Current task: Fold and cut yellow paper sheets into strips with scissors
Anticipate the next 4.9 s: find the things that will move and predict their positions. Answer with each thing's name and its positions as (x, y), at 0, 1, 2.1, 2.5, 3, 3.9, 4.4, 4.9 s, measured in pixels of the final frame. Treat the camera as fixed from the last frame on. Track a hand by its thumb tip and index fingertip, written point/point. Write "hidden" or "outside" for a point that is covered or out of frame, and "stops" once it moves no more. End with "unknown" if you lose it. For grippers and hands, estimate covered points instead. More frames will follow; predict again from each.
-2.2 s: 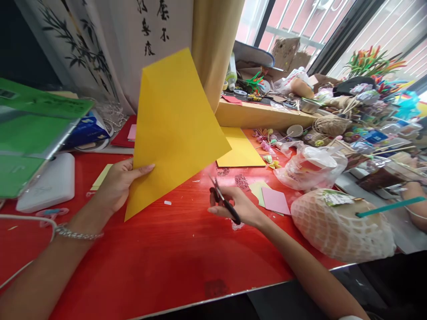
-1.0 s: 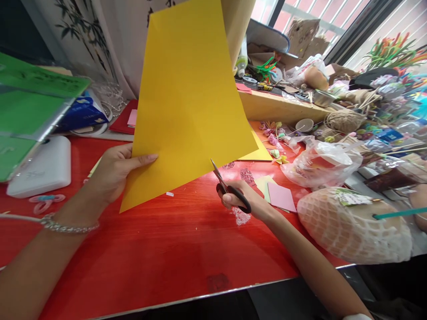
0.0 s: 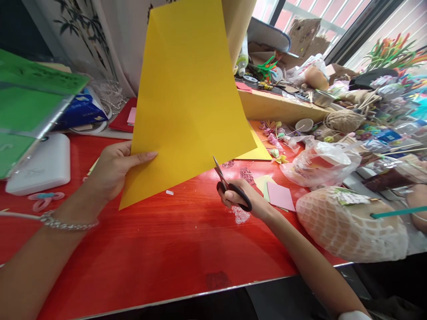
folded yellow paper sheet: (183, 108) (182, 107) (183, 110) (183, 109) (182, 110) (183, 110) (190, 120) (189, 121)
left hand: (159, 153)/(156, 145) (158, 153)/(156, 146) (158, 154)/(157, 145) (158, 154)/(157, 145) (158, 154)/(156, 145) (160, 154)/(160, 147) (166, 161)/(166, 154) (166, 160)/(166, 153)

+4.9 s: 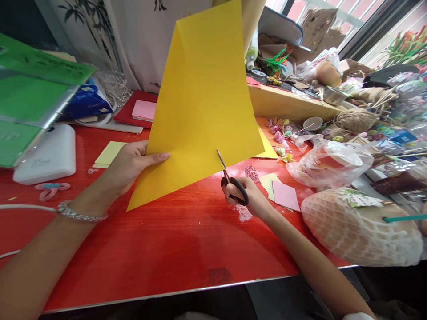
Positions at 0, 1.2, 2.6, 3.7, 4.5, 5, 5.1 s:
folded yellow paper sheet: (197, 114) (195, 118) (200, 130) (201, 134) (203, 139) stops
left hand: (172, 154)/(172, 147) (171, 153)/(171, 147) (177, 162)/(177, 158) (179, 163)/(180, 159) (182, 169)/(183, 162) stops

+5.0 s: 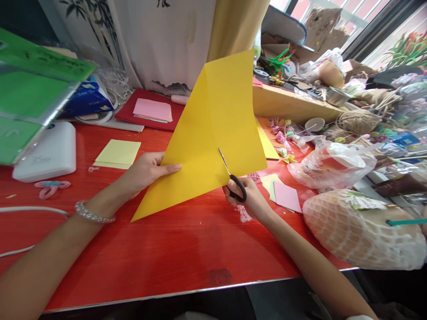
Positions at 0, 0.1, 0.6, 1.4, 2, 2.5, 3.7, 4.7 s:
black-handled scissors: (231, 176) (231, 176) (231, 175) (234, 176) (233, 176) (232, 176) (230, 175) (225, 185)
folded yellow paper sheet: (205, 139) (205, 139) (205, 139) (207, 148) (206, 150) (206, 151) (204, 153) (194, 178)
left hand: (184, 169)/(184, 163) (184, 168)/(184, 163) (184, 167)/(184, 163) (189, 175)/(189, 169) (189, 174)/(189, 171) (189, 174)/(189, 171) (189, 175)/(189, 171) (188, 168)/(188, 165)
right hand: (225, 179)/(232, 197) (225, 179)/(233, 197) (226, 180)/(232, 196) (230, 178)/(233, 193) (228, 179)/(233, 193) (226, 179)/(234, 192) (224, 179)/(235, 195) (219, 192)/(232, 202)

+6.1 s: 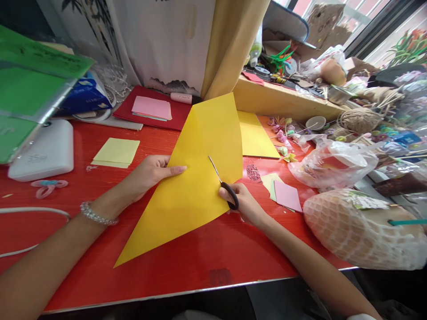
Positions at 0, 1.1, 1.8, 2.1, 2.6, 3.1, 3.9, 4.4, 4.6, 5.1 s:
folded yellow paper sheet: (192, 181) (195, 190) (193, 191) (194, 196) (194, 201) (193, 202) (192, 211) (189, 213) (191, 218) (194, 227)
left hand: (188, 168)/(189, 166) (191, 176)/(194, 172) (192, 177)/(195, 172) (193, 180)/(196, 175) (194, 181)/(197, 179) (193, 183)/(196, 179) (196, 188)/(201, 187) (200, 174)/(202, 171) (198, 170)/(200, 168) (202, 174)/(206, 172)
right hand: (216, 192)/(229, 202) (217, 189)/(233, 198) (216, 190)/(233, 199) (218, 188)/(231, 201) (219, 186)/(229, 202) (217, 188)/(230, 201) (222, 184)/(228, 204) (220, 193)/(225, 208) (224, 195)/(227, 211) (226, 196)/(228, 215)

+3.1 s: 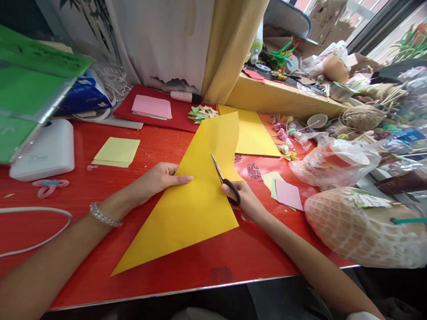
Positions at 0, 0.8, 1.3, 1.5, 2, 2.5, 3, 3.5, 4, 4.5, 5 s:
black-handled scissors: (224, 180) (225, 182) (223, 188) (224, 190) (227, 191) (225, 191) (223, 190) stops
folded yellow paper sheet: (194, 201) (193, 210) (190, 212) (192, 217) (195, 226) (194, 228) (193, 228) (192, 229) (193, 231) (192, 232) (195, 235)
left hand: (194, 182)/(196, 178) (197, 187)/(201, 186) (201, 173)/(202, 170) (199, 169)/(201, 167) (203, 174)/(207, 172) (203, 177)/(205, 178) (203, 177)/(204, 180) (202, 174)/(201, 183) (204, 177)/(205, 185) (205, 176)/(205, 186) (207, 183)/(209, 189)
right hand: (218, 187)/(230, 200) (222, 183)/(228, 203) (221, 192)/(226, 207) (224, 194)/(228, 210) (226, 195)/(229, 214) (219, 197)/(224, 213) (218, 197)/(222, 211) (213, 200)/(222, 210) (215, 199)/(224, 211) (214, 197)/(224, 210) (216, 195)/(222, 208)

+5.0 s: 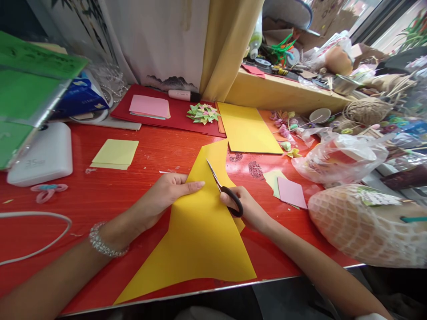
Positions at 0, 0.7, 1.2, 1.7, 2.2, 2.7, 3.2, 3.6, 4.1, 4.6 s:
black-handled scissors: (222, 188) (226, 188) (228, 188) (234, 176) (252, 159) (241, 163) (241, 164) (275, 150) (270, 151) (255, 156)
folded yellow paper sheet: (196, 238) (203, 245) (204, 247) (191, 229) (147, 214) (158, 202) (149, 221) stops
yellow paper strip: hidden hidden hidden (229, 197) (229, 197) (229, 197) (229, 197) (229, 197) (245, 233) (239, 215)
left hand: (207, 184)/(209, 190) (213, 191)/(217, 200) (216, 195)/(220, 203) (202, 179)/(202, 185) (171, 174)/(164, 172) (212, 211)/(207, 210) outside (246, 272)/(239, 239) (250, 302)/(252, 271) (214, 251)/(210, 219)
right hand: (216, 197)/(223, 209) (219, 196)/(225, 211) (222, 192)/(225, 209) (234, 173)/(232, 194) (248, 156)/(241, 172) (235, 162)/(230, 176) (235, 163)/(228, 176) (272, 147)/(256, 165) (266, 148)/(254, 164) (248, 159)/(241, 168)

